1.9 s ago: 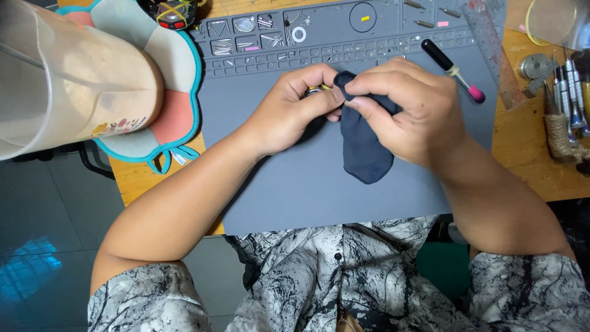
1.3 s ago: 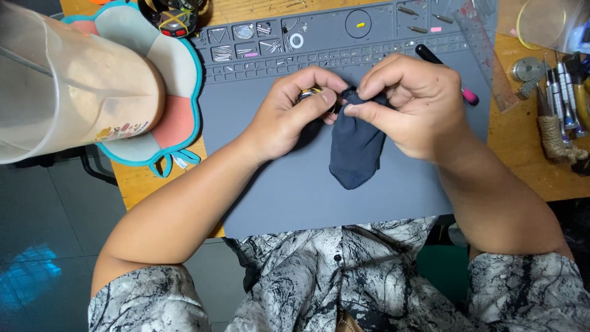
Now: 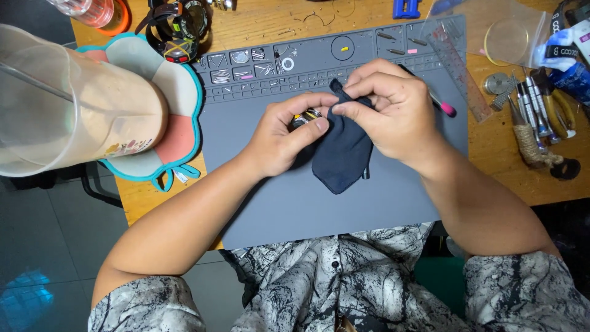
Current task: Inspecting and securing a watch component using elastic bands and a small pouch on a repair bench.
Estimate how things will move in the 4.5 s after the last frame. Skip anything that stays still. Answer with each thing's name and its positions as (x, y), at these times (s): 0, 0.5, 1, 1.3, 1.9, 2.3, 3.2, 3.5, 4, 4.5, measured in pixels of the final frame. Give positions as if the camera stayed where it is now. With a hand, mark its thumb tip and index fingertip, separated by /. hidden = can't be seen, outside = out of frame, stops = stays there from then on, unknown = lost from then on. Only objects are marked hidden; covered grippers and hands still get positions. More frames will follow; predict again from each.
left hand: (325, 122)/(336, 102) (326, 119)/(336, 105) (327, 119)/(338, 111) (325, 117)/(336, 111) (320, 112)/(330, 107) (323, 112)/(333, 107) (328, 124)/(334, 125) (328, 120)/(334, 118) stops
right hand: (335, 107)/(345, 96) (335, 117)/(354, 113) (338, 119)/(347, 104) (330, 127)/(340, 119) (346, 110)/(342, 100) (351, 99)/(343, 99) (344, 101)/(337, 96) (345, 102)/(341, 99) (346, 97)/(340, 98) (341, 103)/(333, 107)

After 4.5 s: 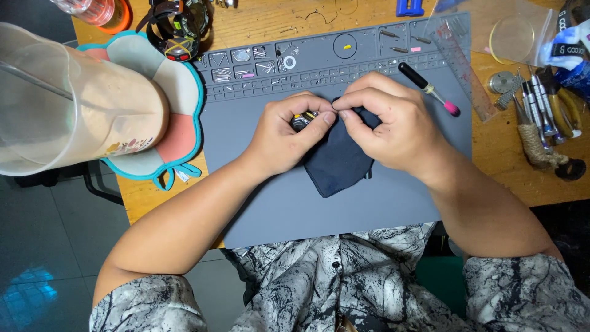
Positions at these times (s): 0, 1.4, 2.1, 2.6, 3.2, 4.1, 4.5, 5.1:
dark navy cloth: (337, 157) (346, 167) (357, 149) (349, 156) (352, 143) (366, 150) (366, 147) (363, 151)
watch case wrapped with yellow elastic band: (304, 120) (325, 118) (346, 93) (326, 98) (321, 94) (327, 98) (329, 104) (334, 117)
small yellow watch button: hidden (319, 101) (344, 142) (336, 122) (331, 116) (334, 120) (335, 124) (341, 136)
left hand: (333, 113)/(337, 113) (314, 98)/(318, 107) (339, 144)/(338, 148) (332, 128)/(327, 128) (326, 120)/(321, 120) (331, 124)/(324, 123) (333, 127)/(322, 125) (337, 138)/(327, 136)
right hand: (343, 102)/(335, 106) (330, 118)/(327, 109) (369, 83)/(372, 77) (339, 108)/(380, 89) (370, 89)/(364, 89) (371, 87)/(363, 86) (357, 103)/(354, 92) (343, 105)/(345, 107)

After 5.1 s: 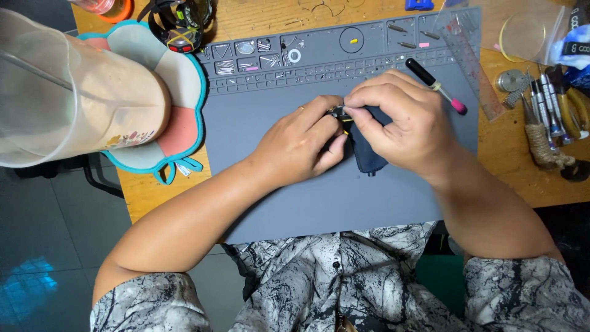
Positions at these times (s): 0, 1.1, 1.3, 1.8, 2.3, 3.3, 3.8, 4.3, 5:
watch case wrapped with yellow elastic band: (339, 113) (340, 112) (340, 110) (340, 115) (341, 114) (320, 88) (332, 99) (336, 109) (339, 110)
small yellow watch button: (346, 132) hidden hidden hidden hidden (331, 110) (340, 127) (352, 112) (351, 109)
left hand: (341, 134)/(331, 132) (342, 128)/(332, 123) (341, 126)/(333, 119) (340, 127)/(330, 124) (342, 128)/(337, 117) (325, 112)/(323, 115) (330, 128)/(333, 125) (331, 122)/(315, 133) (333, 115)/(342, 104)
right hand: (349, 100)/(351, 102) (359, 105)/(349, 107) (353, 108)/(353, 96) (358, 109)/(358, 116) (364, 110)/(361, 114) (367, 99)/(369, 88) (341, 121)/(338, 118) (353, 107)/(356, 105) (356, 106)/(355, 105)

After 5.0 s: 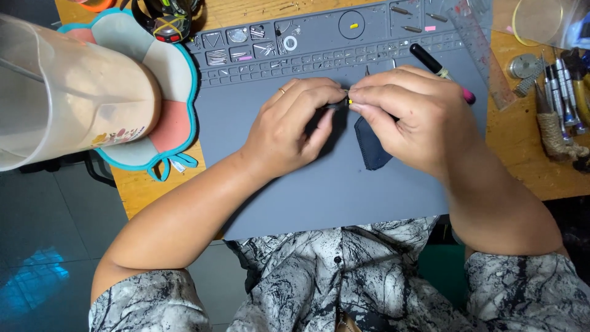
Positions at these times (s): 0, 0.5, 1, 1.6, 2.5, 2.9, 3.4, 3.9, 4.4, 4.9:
watch case wrapped with yellow elastic band: (337, 103) (326, 94) (325, 92) (322, 93) (326, 107) (321, 119) (324, 117) (325, 115) (319, 112) (303, 91)
small yellow watch button: (354, 26) (354, 26) (354, 26) (354, 26) hidden hidden (529, 243) hidden hidden hidden
left hand: (331, 109)/(340, 96) (323, 100)/(332, 85) (324, 101)/(328, 83) (322, 99)/(331, 81) (329, 115)/(331, 93) (318, 127)/(332, 107) (321, 123)/(334, 103) (325, 120)/(337, 99) (324, 117)/(329, 93) (308, 94)/(302, 68)
right hand: (356, 98)/(354, 98) (350, 103)/(341, 76) (345, 107)/(339, 77) (414, 51)/(411, 25) (352, 40)/(349, 30) (362, 32)/(358, 33) (510, 220)/(537, 243) (418, 215)/(411, 226) (366, 73)/(366, 68) (346, 101)/(345, 101)

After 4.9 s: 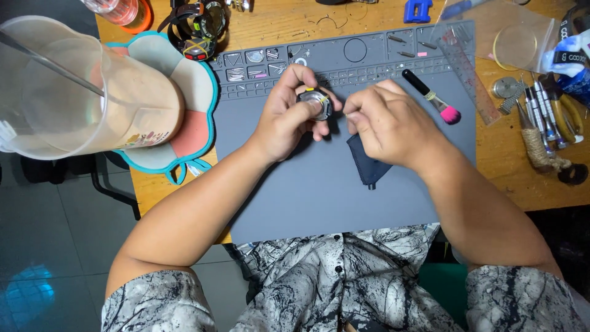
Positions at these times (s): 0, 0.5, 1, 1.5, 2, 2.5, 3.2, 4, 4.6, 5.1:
dark navy cloth: (369, 161) (369, 161) (369, 161) (374, 175) (378, 159) (383, 146) (349, 120) (347, 144) (347, 139) (347, 149)
watch case wrapped with yellow elastic band: (314, 103) (309, 101) (312, 102) (320, 111) (333, 142) (324, 142) (310, 136) (313, 124) (311, 117) (308, 114)
small yellow watch button: hidden hidden hidden (389, 98) (409, 70) (445, 55) (352, 113) (348, 121) (346, 126) hidden
left hand: (319, 105)/(314, 84) (310, 99)/(317, 83) (316, 100)/(320, 90) (325, 99)/(326, 101) (361, 156)/(355, 151) (347, 162)/(345, 161) (319, 123)/(341, 118) (338, 129)/(342, 128) (341, 119)/(344, 119) (337, 112)/(340, 114)
right hand: (352, 112)/(352, 112) (363, 98)/(360, 99) (369, 86)/(367, 84) (392, 98)/(390, 99) (415, 70)/(411, 71) (455, 56)/(449, 57) (354, 107)/(361, 102) (344, 122)/(350, 117) (350, 119)/(351, 115) (340, 120)/(344, 107)

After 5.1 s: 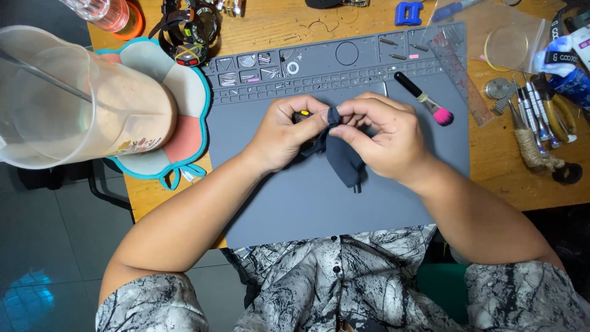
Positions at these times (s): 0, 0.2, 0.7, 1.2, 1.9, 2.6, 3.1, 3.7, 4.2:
dark navy cloth: (341, 152) (346, 151) (346, 147) (354, 149) (352, 160) (352, 145) (351, 146) (354, 155) (355, 152)
watch case wrapped with yellow elastic band: (302, 118) (309, 123) (309, 124) (307, 124) (308, 132) (305, 126) (311, 132) (306, 129) (304, 127)
left hand: (331, 115)/(334, 117) (335, 121)/(336, 121) (334, 125)/(335, 122) (337, 124)/(335, 120) (338, 135)/(332, 131) (335, 127)/(332, 125) (340, 132)/(337, 130) (332, 126)/(328, 123) (328, 132)/(327, 130)
right hand: (334, 124)/(337, 111) (340, 118)/(343, 116) (342, 120)/(340, 119) (346, 120)/(344, 122) (348, 125)/(338, 140) (344, 122)/(339, 126) (341, 119)/(342, 131) (345, 123)/(336, 119) (360, 103)/(349, 114)

